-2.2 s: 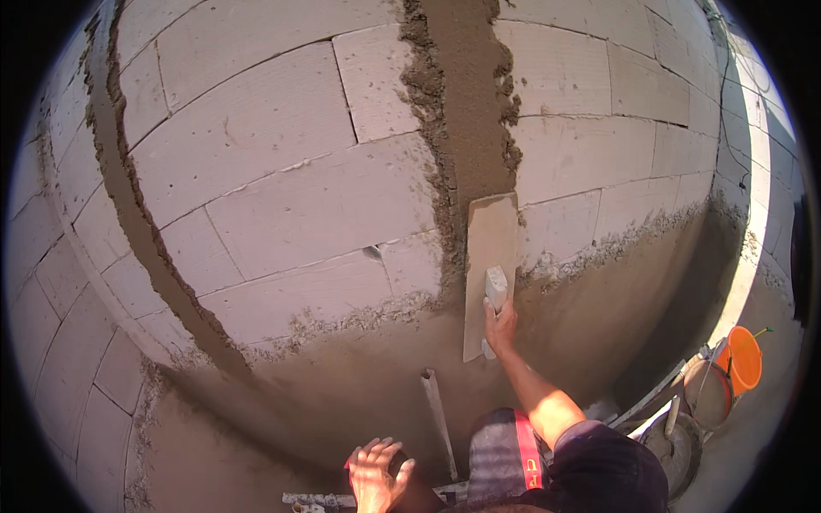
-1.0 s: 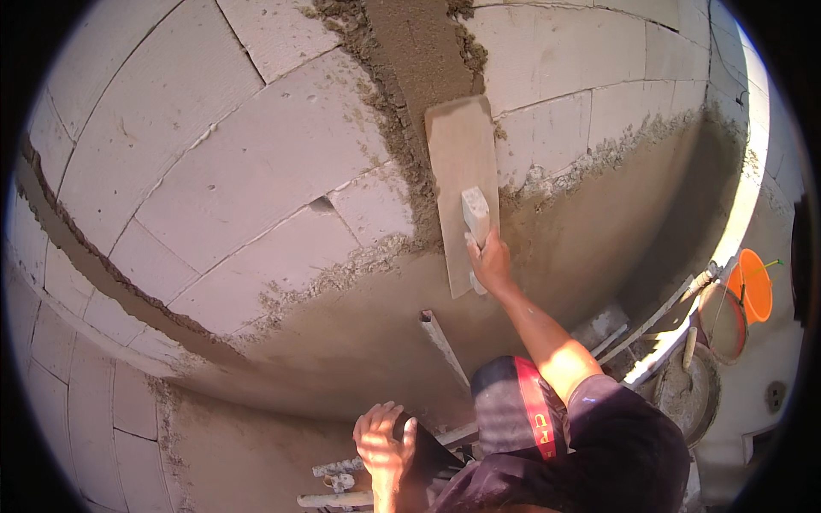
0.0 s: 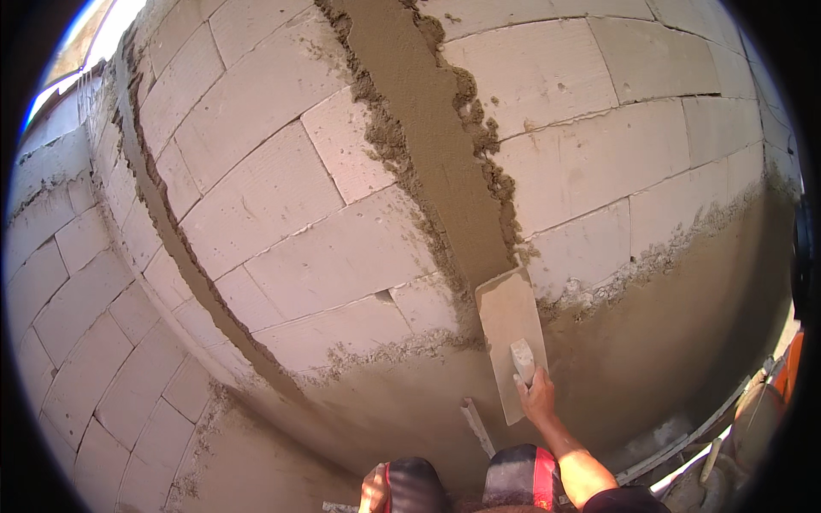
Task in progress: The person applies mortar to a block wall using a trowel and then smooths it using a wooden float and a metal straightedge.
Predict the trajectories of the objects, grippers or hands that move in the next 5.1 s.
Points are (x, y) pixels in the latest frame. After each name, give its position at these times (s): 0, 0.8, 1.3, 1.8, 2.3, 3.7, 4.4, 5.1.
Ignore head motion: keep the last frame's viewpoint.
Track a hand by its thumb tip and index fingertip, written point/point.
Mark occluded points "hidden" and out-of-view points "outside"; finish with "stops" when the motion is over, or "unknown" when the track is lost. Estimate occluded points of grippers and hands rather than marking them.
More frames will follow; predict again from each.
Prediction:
wooden plastering float: (513, 344) (480, 103) (518, 327) (726, 459) hidden (715, 490) stops
long metal straightedge: (478, 430) (478, 430) (478, 430) (478, 430) (478, 430) (512, 364) (584, 329) (582, 311)
left hand: (382, 471)/(393, 467) (381, 467)/(398, 470) (379, 457)/(393, 459) (464, 411)/(442, 393) (464, 420)/(447, 416) (493, 295)/(477, 292) (531, 437)/(518, 425) (550, 407)/(545, 387)
right hand: (518, 379)/(533, 369) (424, 28)/(448, 29) (518, 357)/(537, 353) (756, 394)/(758, 415) unknown

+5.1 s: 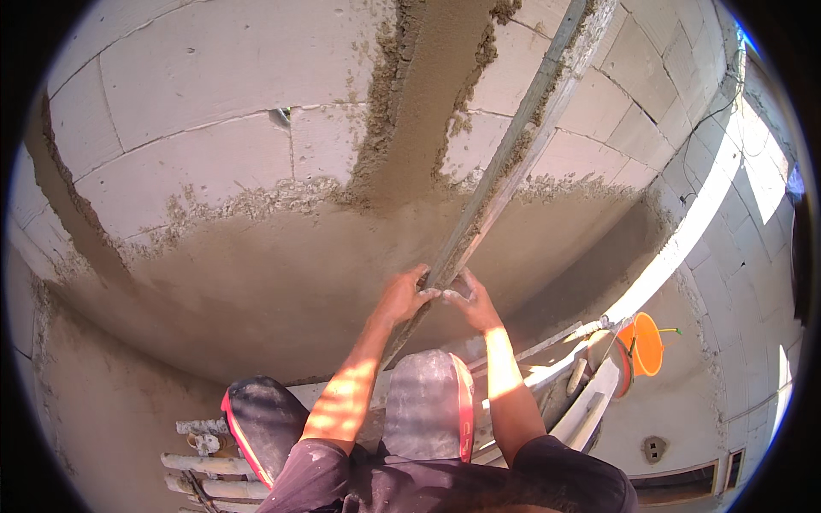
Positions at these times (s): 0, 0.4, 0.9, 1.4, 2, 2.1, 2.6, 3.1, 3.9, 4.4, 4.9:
long metal straightedge: (485, 205) (488, 188) (476, 170) (461, 163) (465, 158) (469, 148) (484, 136) (451, 143) (447, 168) (463, 98) (493, 44)
left hand: (438, 294)/(430, 272) (426, 200)/(411, 154) (290, 242)/(280, 226) (321, 255)/(312, 238) (322, 264)/(312, 250) (322, 266)/(313, 252) (394, 280)/(378, 241) (430, 230)/(409, 219) (355, 194)/(332, 182) (252, 42)/(212, 17) (244, 47)/(204, 22)
right hand: (447, 292)/(452, 265) (441, 259)/(453, 250) (457, 202)/(472, 201) (436, 201)/(457, 204) (437, 202)/(455, 203) (437, 201)/(456, 203) (440, 214)/(460, 214) (435, 224)/(458, 210) (425, 206)/(446, 194) (442, 130)/(474, 122) (452, 118)/(484, 114)

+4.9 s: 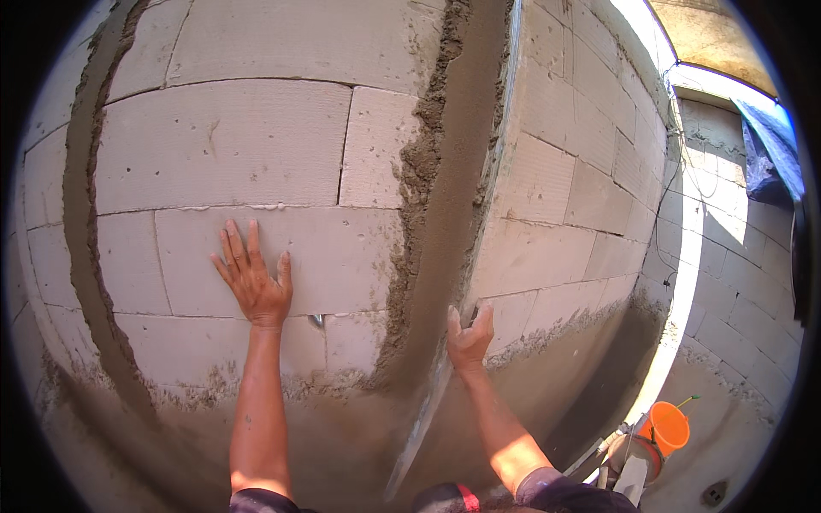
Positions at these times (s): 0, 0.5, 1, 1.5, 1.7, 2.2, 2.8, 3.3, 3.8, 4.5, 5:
long metal straightedge: (477, 250) (470, 239) (447, 298) (463, 281) (491, 243) (496, 240) (471, 261) (466, 274) (470, 276) (474, 241) (483, 224)
left hand: (285, 251)/(253, 221) (385, 440)/(389, 445) (411, 426)/(424, 418) (411, 419)/(421, 411) (430, 398)/(443, 392) (433, 396)/(447, 390) (413, 411)/(424, 406) (412, 418)/(424, 411) (411, 421)/(425, 415) (414, 407)/(432, 401) (424, 403)/(440, 399)
right hand: (453, 309)/(476, 300) (458, 200)/(489, 189) (463, 216)/(492, 196) (470, 203)/(494, 181) (499, 147)/(514, 144) (503, 148)/(519, 136) (472, 175)/(497, 154) (463, 194)/(487, 173) (462, 200)/(492, 177) (476, 166)/(497, 148) (486, 161)/(509, 143)

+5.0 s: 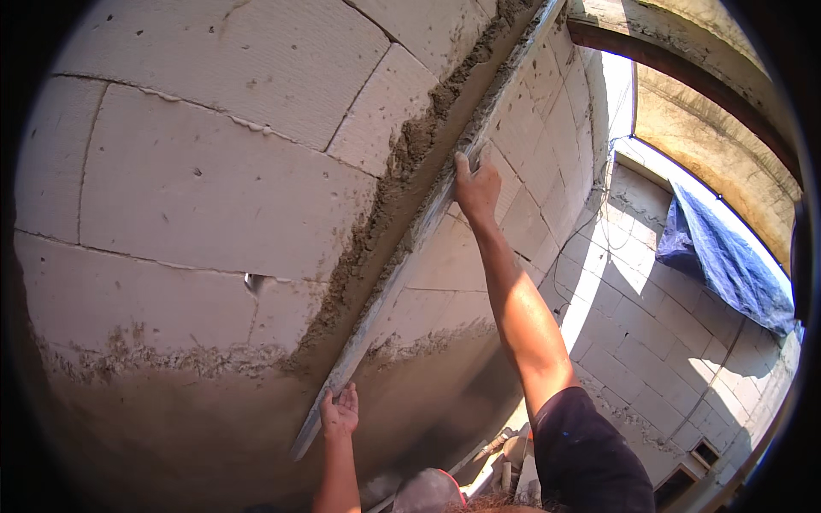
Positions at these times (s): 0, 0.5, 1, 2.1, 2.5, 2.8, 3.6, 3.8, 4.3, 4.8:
long metal straightedge: (430, 215) (405, 270) (396, 321) (164, 193) hidden hidden hidden hidden hidden hidden
left hand: (326, 388)/(342, 385) (319, 397)/(335, 395) (299, 464)/(313, 465) (180, 372)/(145, 366) unknown
right hand: (460, 158)/(482, 149) (449, 167)/(465, 168) (411, 319)/(444, 294) (250, 201)/(316, 150) (244, 172)/(275, 147) (248, 172)/(273, 150) (246, 184)/(273, 161) stops

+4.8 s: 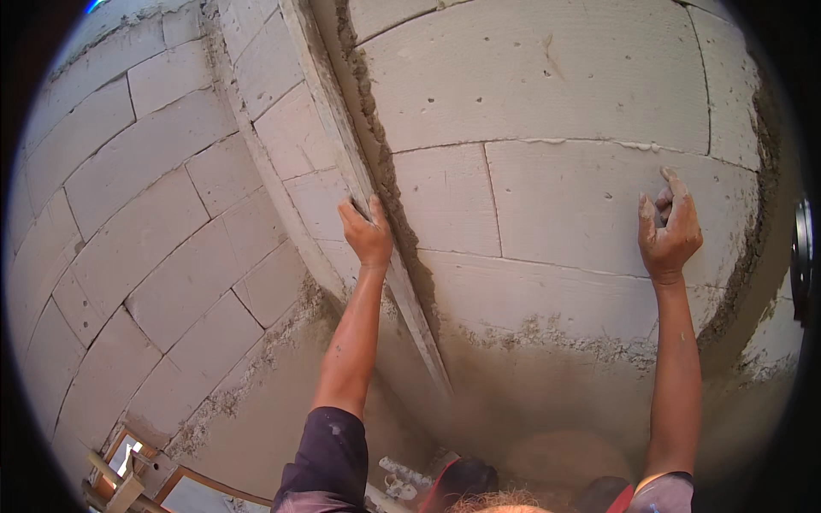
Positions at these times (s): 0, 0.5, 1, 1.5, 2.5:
long metal straightedge: (353, 173) (337, 182) (328, 154) (339, 131) (334, 309)
left hand: (378, 196)/(355, 193) (373, 222)/(353, 219) (372, 228)/(349, 225) (382, 213)/(361, 210) (361, 331)/(343, 328)

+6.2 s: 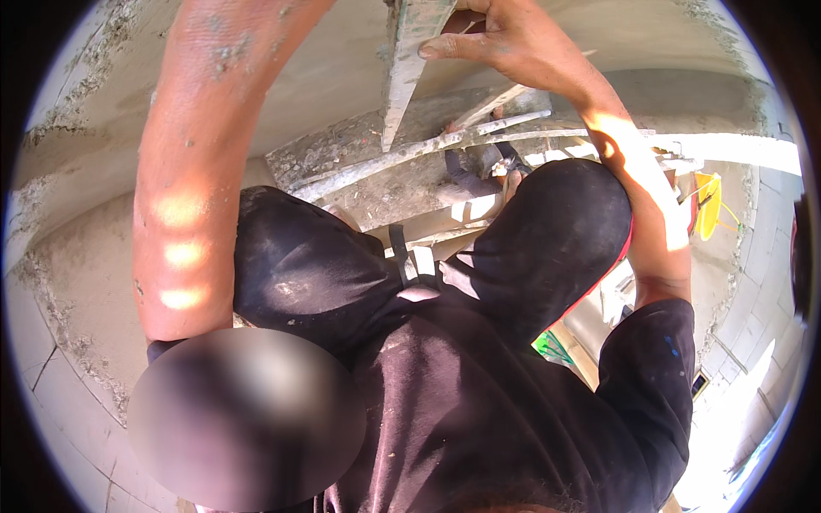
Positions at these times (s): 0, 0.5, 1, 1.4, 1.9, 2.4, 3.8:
wooden plastering float: hidden hidden hidden (704, 272) (643, 244) (678, 224) (688, 223)
long metal straightedge: (413, 45) (396, 28) (397, 11) outside outside outside hidden
wooden-handled steel trowel: hidden hidden hidden (663, 207) (663, 207) (663, 207) (636, 279)
right hand: (431, 41)/(412, 9) (423, 33)/outside outside (675, 122)/(675, 98) (648, 247)/(654, 260) (682, 234)/(689, 237) (624, 299)/(618, 311)

